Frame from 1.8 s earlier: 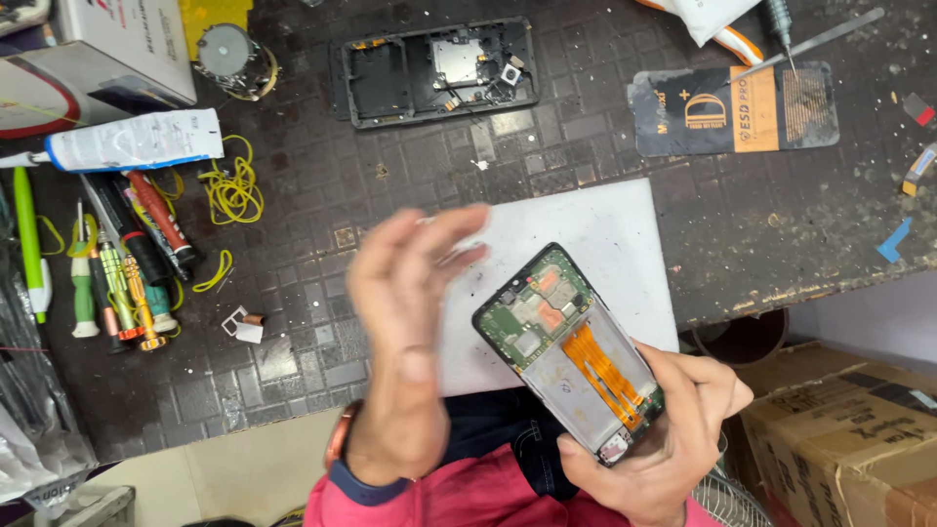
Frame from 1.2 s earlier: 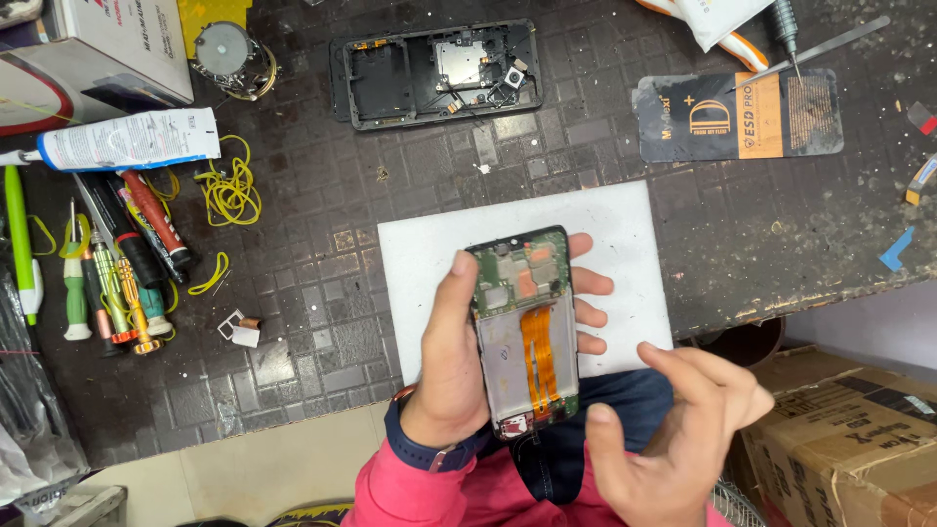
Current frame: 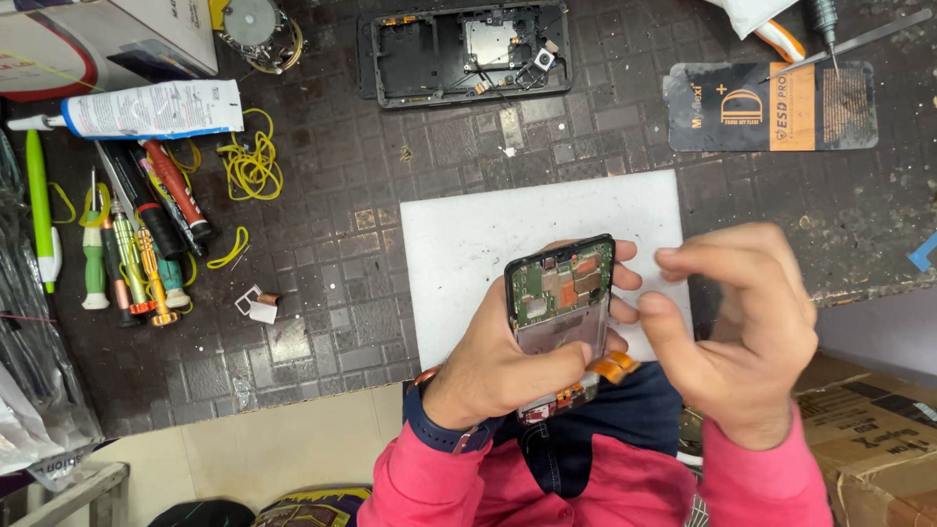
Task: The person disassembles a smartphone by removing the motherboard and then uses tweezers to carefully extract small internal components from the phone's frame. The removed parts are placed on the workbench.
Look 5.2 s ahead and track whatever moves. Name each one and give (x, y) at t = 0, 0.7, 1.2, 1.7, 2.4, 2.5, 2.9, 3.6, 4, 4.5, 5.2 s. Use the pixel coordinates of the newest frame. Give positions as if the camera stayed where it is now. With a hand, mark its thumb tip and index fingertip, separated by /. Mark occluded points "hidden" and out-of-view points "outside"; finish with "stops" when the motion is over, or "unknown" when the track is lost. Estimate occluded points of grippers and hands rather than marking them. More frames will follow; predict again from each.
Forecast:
green motherboard: (559, 284) (549, 275) (549, 282) (547, 288) (548, 287) (545, 288) (589, 301) (575, 44) (532, 48) (562, 38) (521, 45)
left hand: (581, 354)/(621, 257) (570, 347)/(594, 264) (580, 347)/(610, 256) (586, 356)/(610, 259) (581, 356)/(604, 290) (589, 352)/(603, 284) (583, 351)/(613, 264) (579, 358)/(615, 252) (594, 334)/(618, 258) (601, 330)/(618, 249) (602, 323)/(623, 251)
right hand: (639, 283)/(674, 244) (598, 305)/(575, 243) (587, 275)/(582, 250) (581, 287)/(579, 262) (596, 279)/(567, 248) (588, 281)/(577, 254) (606, 324)/(612, 288) (588, 18)/(589, 16) (560, 28)/(552, 31) outside/(588, 11) outside/(576, 4)

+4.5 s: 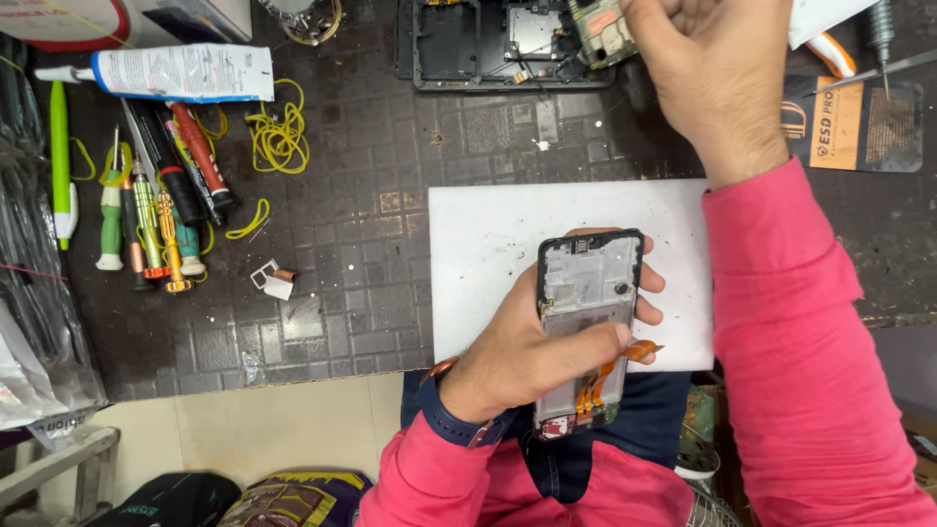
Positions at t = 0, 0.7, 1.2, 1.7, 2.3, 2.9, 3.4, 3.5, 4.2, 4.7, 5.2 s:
smartphone frame with orange flex cable: (586, 334) (588, 333) (583, 330) (582, 329) (585, 337) (585, 336) (589, 339) (600, 349) (588, 309) (583, 294) (581, 290)
green motherboard: (603, 29) (557, 34) stops
left hand: (621, 332)/(644, 252) (624, 326)/(649, 254) (613, 325)/(641, 260) (601, 308)/(637, 251) (597, 294)/(636, 256) (584, 287)/(640, 254) (589, 301)/(638, 253) (599, 313)/(649, 263) (669, 304)/(685, 255) (638, 247)/(642, 234) (634, 250)/(635, 239)
right hand: outside/(635, 2) outside outside (681, 121)/(685, 115) (650, 300)/(628, 287) (687, 279)/(671, 273) (752, 223)/(708, 223) (741, 220)/(707, 219) (795, 202)/(718, 203) (822, 232)/(778, 179) (909, 200)/(887, 196)

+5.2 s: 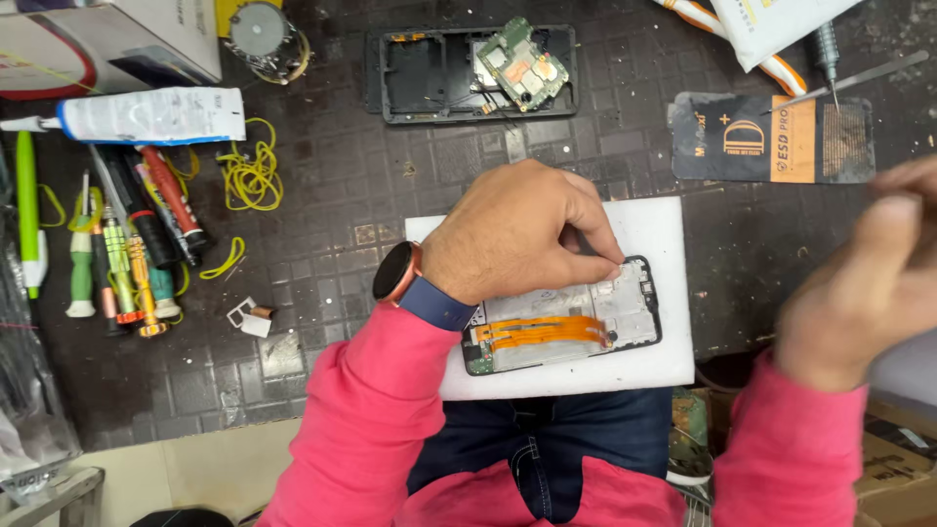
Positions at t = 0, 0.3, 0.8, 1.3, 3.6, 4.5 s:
long dark steel tweezers: (849, 81) (849, 81) (836, 84) (840, 92) hidden (877, 126)
right hand: (866, 214)/(846, 210) (905, 85)/(904, 70) (885, 101)/(879, 98) (861, 105)/(866, 96) (904, 125)/(891, 125) (936, 211)/(913, 208)

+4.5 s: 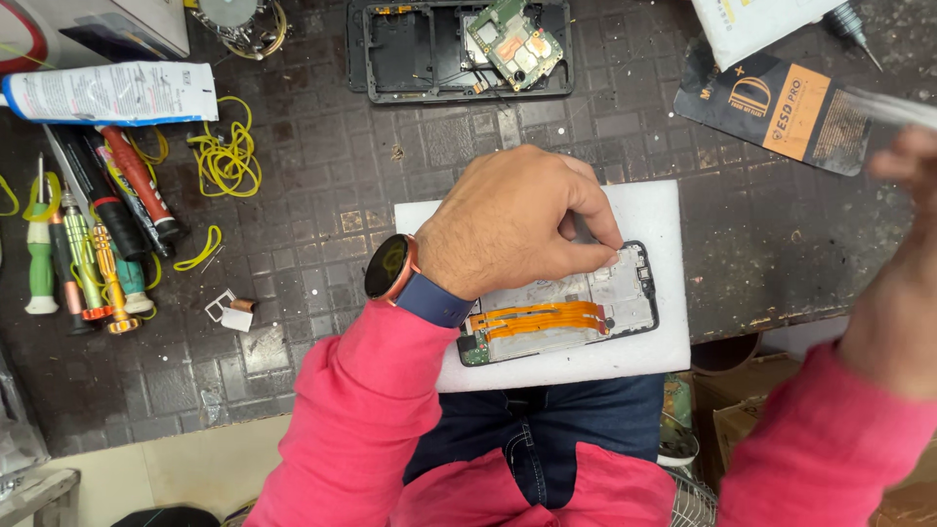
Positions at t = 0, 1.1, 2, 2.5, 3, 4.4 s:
smartphone frame with orange flex cable: (556, 305) (571, 306) (567, 311) (566, 310) (566, 307) (569, 320)
long dark steel tweezers: (893, 110) (745, 342) (688, 291) (677, 303) (632, 330) (574, 271)
left hand: (604, 258)/(604, 247) (581, 367)/(654, 242) (573, 364)/(648, 245) (571, 359)/(644, 244) (574, 359)/(642, 244) (569, 354)/(628, 242)
right hand: outside/(918, 195) (741, 336)/(765, 331) (670, 312)/(684, 292) (655, 318)/(666, 291) (620, 349)/(609, 317) (601, 325)/(599, 302)

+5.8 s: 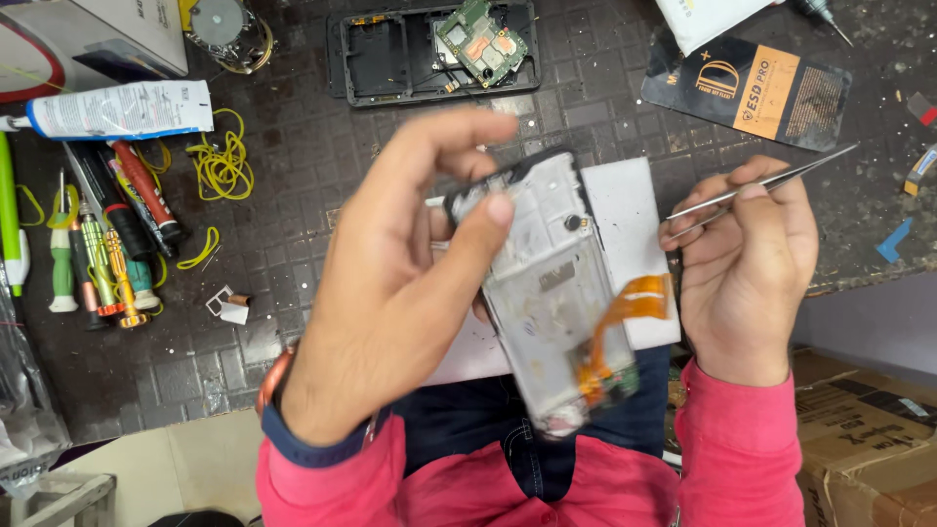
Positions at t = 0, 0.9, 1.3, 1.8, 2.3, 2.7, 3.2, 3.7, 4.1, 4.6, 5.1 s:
smartphone frame with orange flex cable: (545, 290) (571, 294) stops
long dark steel tweezers: (758, 186) (790, 201) (789, 207) hidden hidden hidden hidden hidden hidden hidden hidden
left hand: (499, 216)/(501, 133) (520, 303)/(502, 254) (525, 286)/(500, 252) (526, 289)/(501, 257) (524, 291)/(500, 257) (523, 290)/(498, 256) (527, 283)/(496, 248) (522, 289)/(496, 256) (520, 286)/(493, 256) (506, 282)/(496, 238) (510, 289)/(497, 245)
right hand: (748, 186)/(740, 186) (762, 203)/(773, 199) (755, 208)/(766, 204) (718, 293)/(721, 297) (670, 361)/(673, 359) (670, 386)/(677, 385) (644, 380)/(652, 375) (663, 429)/(674, 422) (655, 448)/(670, 439) (679, 457)/(693, 435) (677, 369)/(704, 359)

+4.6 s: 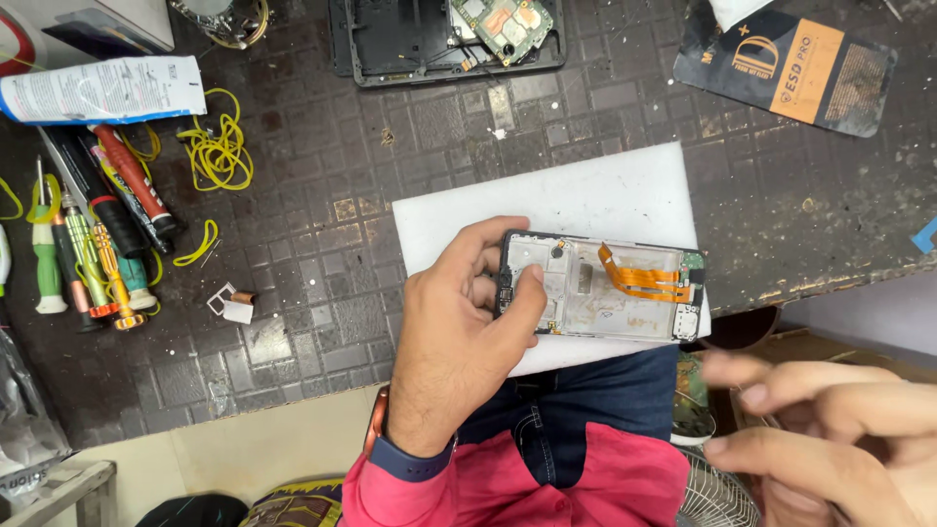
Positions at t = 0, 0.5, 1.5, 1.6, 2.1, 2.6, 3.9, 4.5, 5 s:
bright silver tweezers: hidden (713, 358) (679, 309) (680, 306) (642, 277) (647, 277) (645, 273) (646, 278) (649, 267)
right hand: (723, 463)/(739, 441) (733, 374)/(759, 362) (696, 322)/(731, 309) (694, 312)/(723, 305) (668, 304)/(673, 265) (663, 290)/(680, 257) (658, 286)/(680, 265) (662, 293)/(677, 265) (660, 273)/(681, 259)

